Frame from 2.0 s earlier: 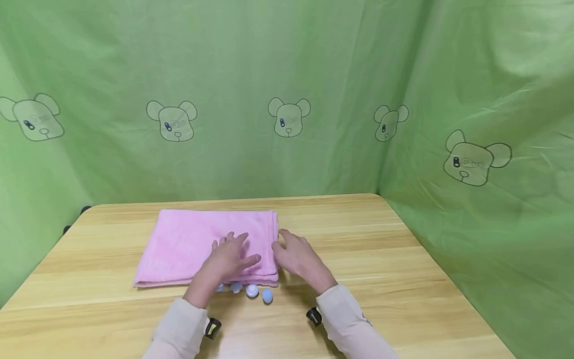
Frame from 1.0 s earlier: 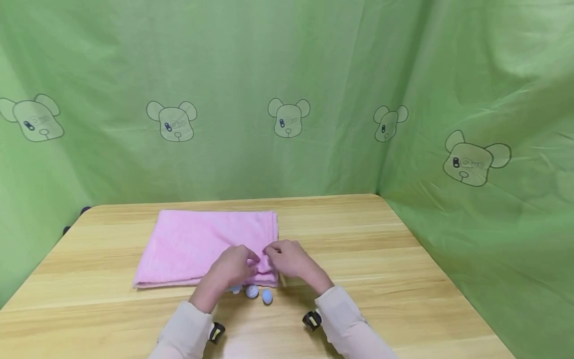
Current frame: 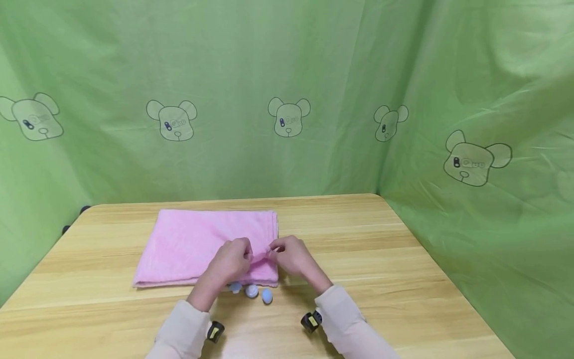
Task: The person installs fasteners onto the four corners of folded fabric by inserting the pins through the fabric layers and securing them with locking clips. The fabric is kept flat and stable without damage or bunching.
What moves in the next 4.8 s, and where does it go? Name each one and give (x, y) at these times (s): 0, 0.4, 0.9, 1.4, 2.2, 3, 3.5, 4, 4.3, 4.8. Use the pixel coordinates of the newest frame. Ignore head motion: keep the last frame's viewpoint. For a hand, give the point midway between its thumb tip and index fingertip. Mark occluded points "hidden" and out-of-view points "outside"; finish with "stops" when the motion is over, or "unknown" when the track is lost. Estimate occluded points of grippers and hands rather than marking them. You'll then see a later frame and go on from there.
left hand: (263, 258) (274, 257) (274, 256) (268, 250) (267, 245) (271, 247) (272, 245) (275, 252) stops
right hand: (282, 253) (281, 250) (283, 244) (310, 261) (304, 257) (279, 257) stops

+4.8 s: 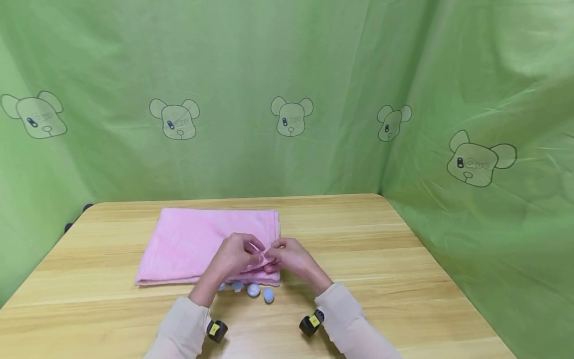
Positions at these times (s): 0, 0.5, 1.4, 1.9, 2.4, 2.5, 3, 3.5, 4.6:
round blue locking clip: (269, 295) (269, 295) hidden hidden (268, 278) (264, 272) (252, 243) (255, 244) (260, 247)
left hand: (277, 255) (276, 262) (285, 293) (286, 290) (280, 280) (280, 277) (270, 243) (272, 244) (277, 247)

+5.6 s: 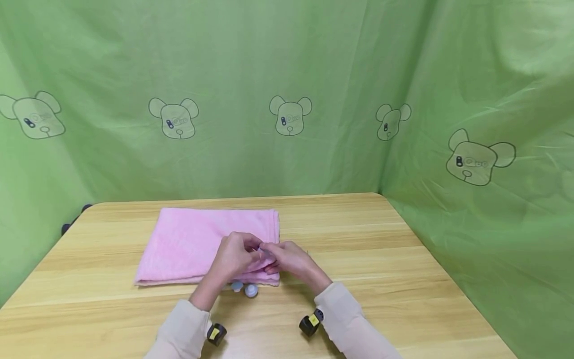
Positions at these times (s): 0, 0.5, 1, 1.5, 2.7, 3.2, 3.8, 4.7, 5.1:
small blue-headed pin: hidden hidden hidden (252, 237) (225, 223) stops
left hand: (277, 250) (278, 253) (277, 259) (262, 241) (232, 222) (258, 227) (279, 267) (270, 259) (266, 255)

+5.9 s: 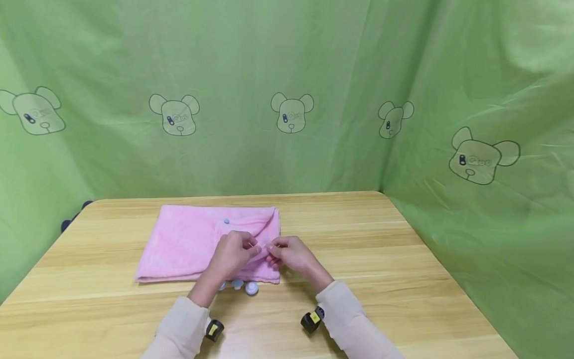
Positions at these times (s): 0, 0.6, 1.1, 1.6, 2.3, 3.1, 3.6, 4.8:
small blue-headed pin: hidden hidden hidden hidden (293, 250) (326, 253) stops
right hand: (281, 249) (283, 244) (295, 236) (294, 245) (305, 252) (314, 258) (319, 263) (282, 254)

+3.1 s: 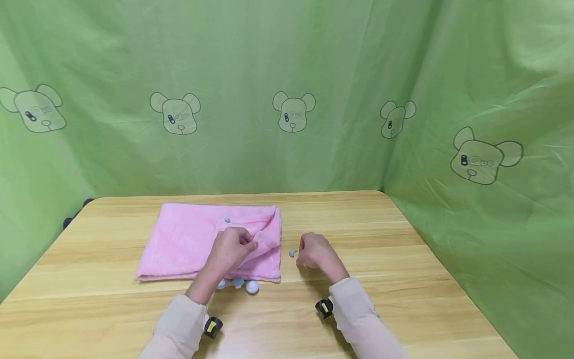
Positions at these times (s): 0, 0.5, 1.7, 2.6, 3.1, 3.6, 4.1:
right hand: (315, 258) (320, 262) (283, 254) (281, 256) (280, 257) (280, 251) (282, 250)

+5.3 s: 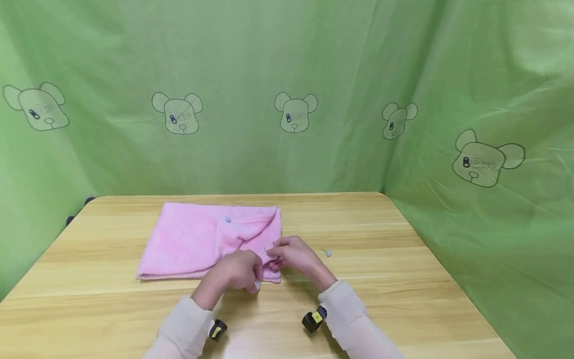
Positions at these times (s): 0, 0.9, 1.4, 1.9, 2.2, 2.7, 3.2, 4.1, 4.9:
round blue locking clip: (256, 286) (258, 264) (255, 246) (257, 246) (257, 245) (262, 247) stops
left hand: (271, 285) (274, 265) (274, 249) (274, 241) (272, 239) (278, 242) stops

